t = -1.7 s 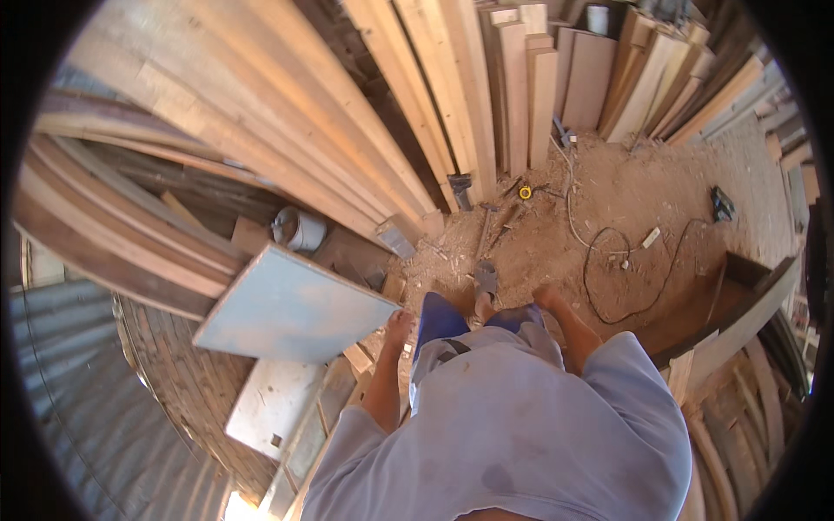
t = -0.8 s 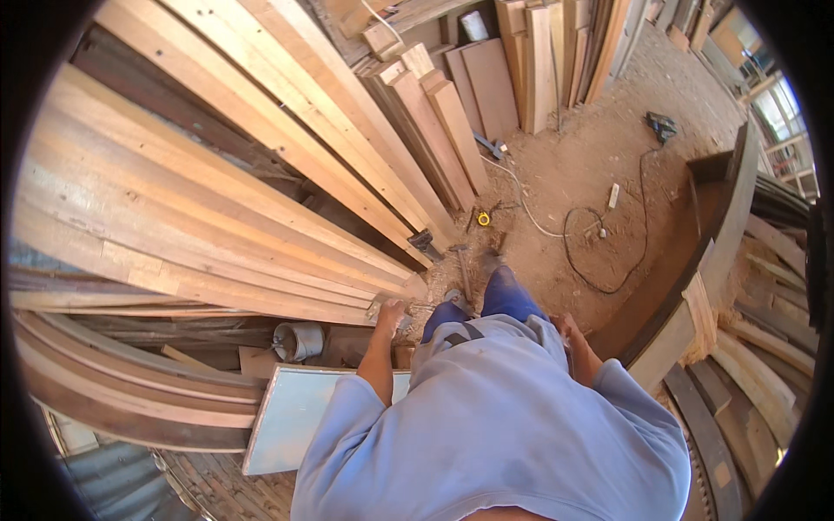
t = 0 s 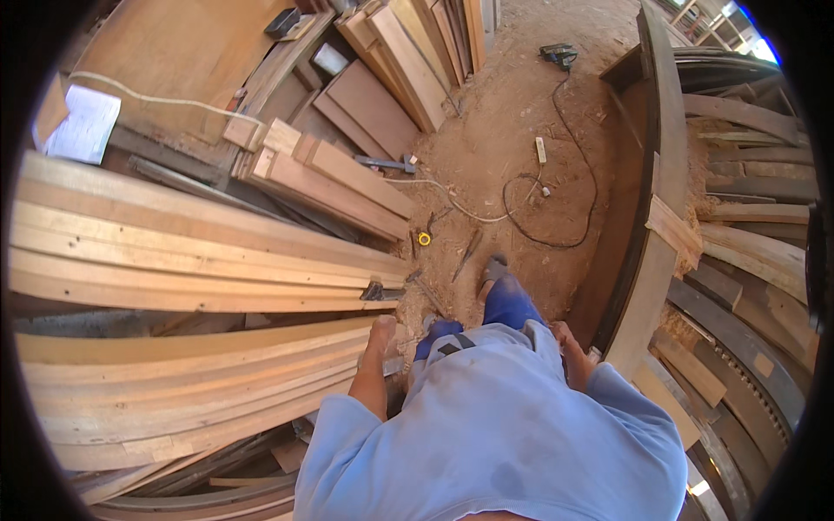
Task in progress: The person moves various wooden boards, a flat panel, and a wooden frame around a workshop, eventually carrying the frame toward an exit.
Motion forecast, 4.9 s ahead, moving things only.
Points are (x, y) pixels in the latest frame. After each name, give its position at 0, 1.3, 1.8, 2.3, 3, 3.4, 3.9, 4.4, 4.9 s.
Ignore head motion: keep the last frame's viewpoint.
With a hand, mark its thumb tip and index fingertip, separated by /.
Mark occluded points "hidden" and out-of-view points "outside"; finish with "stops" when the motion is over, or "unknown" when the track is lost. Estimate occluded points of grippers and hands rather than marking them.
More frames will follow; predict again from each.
left hand: (388, 323)/(391, 327) (468, 169)/(463, 176) (461, 74)/(458, 81) (407, 41)/(409, 44) outside/(343, 1) outside/(347, 2) outside/(337, 9) (471, 19)/(463, 17) (460, 0)/(452, 5)
right hand: (538, 332)/(535, 325) (565, 172)/(565, 175) (568, 127)/(568, 129) (561, 77)/(562, 78) (536, 45)/(538, 46) (521, 46)/(522, 48) (515, 30)/(517, 36) (542, 39)/(543, 45) (563, 29)/(563, 30)

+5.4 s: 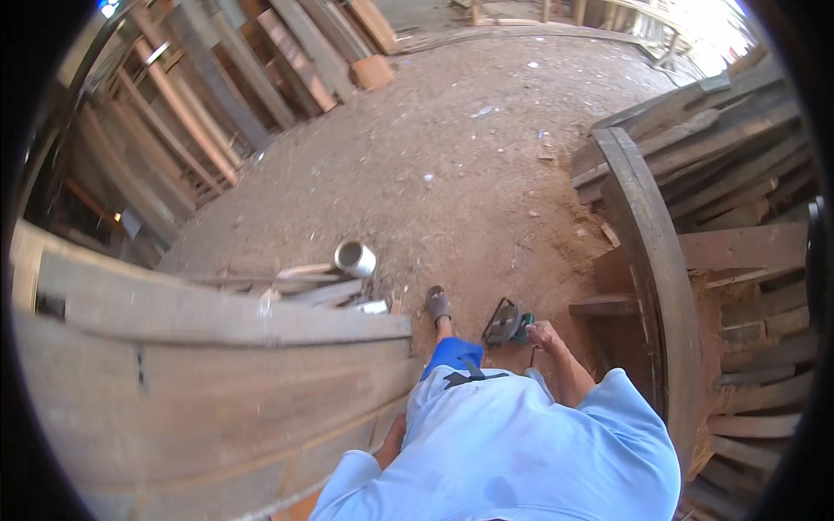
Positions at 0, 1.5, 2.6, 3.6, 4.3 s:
left hand: (412, 412)/(415, 416) (476, 98)/(474, 104) (547, 50)/(545, 52) (616, 45)/(614, 46) (673, 52)/(672, 54)
right hand: (530, 328)/(528, 336) (587, 136)/(588, 139) (624, 61)/(626, 67) (680, 74)/(680, 77) (725, 76)/(728, 84)

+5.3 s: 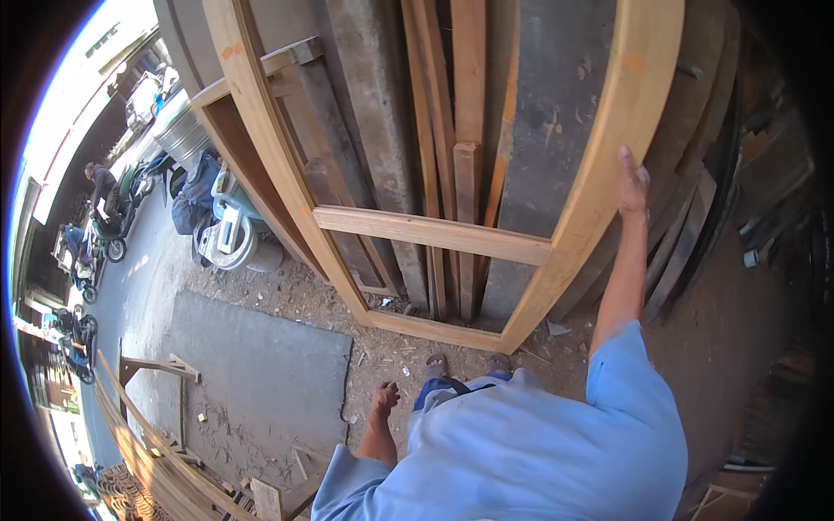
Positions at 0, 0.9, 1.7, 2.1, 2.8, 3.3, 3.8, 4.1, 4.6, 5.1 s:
light wooden door frame with a crossbar: (433, 233) (407, 319) (447, 389) (497, 428) (603, 431) (673, 423) (719, 398) (738, 382) (757, 352) (770, 314)
left hand: (395, 380)/(397, 381) (281, 291)/(305, 280) (308, 335)/(324, 333) (370, 363)/(392, 366) (528, 377)/(546, 374) (645, 385)/(653, 381) (708, 363)/(712, 361) (734, 349)/(735, 347) (754, 316)/(755, 317) (766, 273)/(764, 274)
right hand: (626, 148)/(623, 141) (675, 349)/(661, 308) (708, 469)/(704, 442) outside/(694, 519) unknown

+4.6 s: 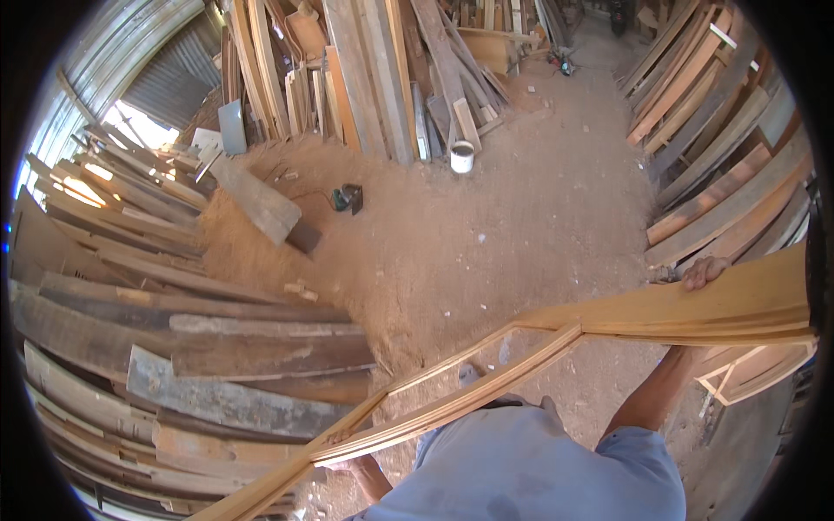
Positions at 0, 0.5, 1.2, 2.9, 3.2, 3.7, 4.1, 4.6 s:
light wooden door frame with a crossbar: (451, 409) (450, 214) (426, 112) (345, 66) (327, 67) (325, 74) (335, 71) (343, 69)
left hand: (309, 451)/(323, 437) (321, 299)/(333, 294) (333, 180)/(349, 174) (299, 93)/(309, 91) (293, 93)/(305, 90) (304, 93)/(310, 93) (311, 87)/(322, 81) (318, 82)/(327, 80)
right hand: (732, 274)/(712, 277) (665, 122)/(653, 127) (589, 56)/(582, 61) (439, 34)/(440, 37) (389, 31)/(394, 35) (375, 35)/(383, 38) (393, 28)/(402, 32) (395, 26)/(402, 32)

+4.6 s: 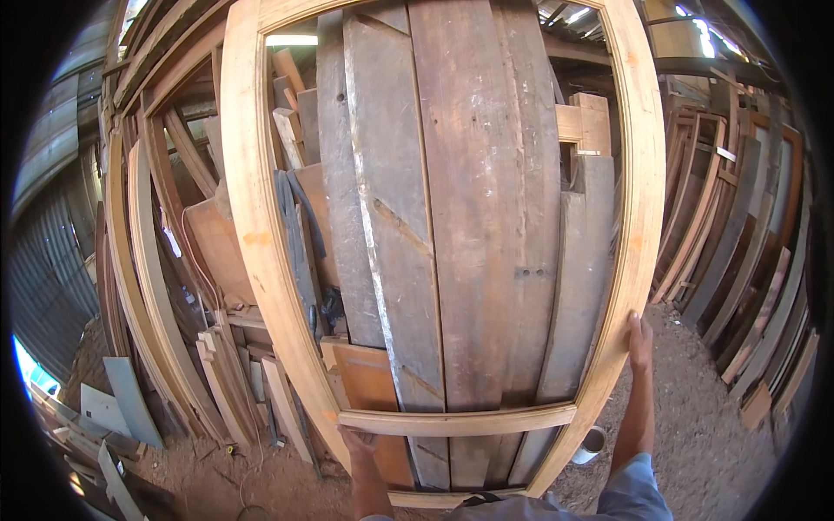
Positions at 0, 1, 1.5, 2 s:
light wooden door frame with a crossbar: (456, 423) (458, 412) (444, 406) (456, 401)
left hand: (336, 425)/(350, 412) (288, 397)/(275, 397) (294, 386)/(295, 382) (291, 388)/(289, 387)
right hand: (637, 313)/(627, 319) (632, 364)/(628, 363) (645, 364)/(635, 364) (649, 348)/(645, 345)

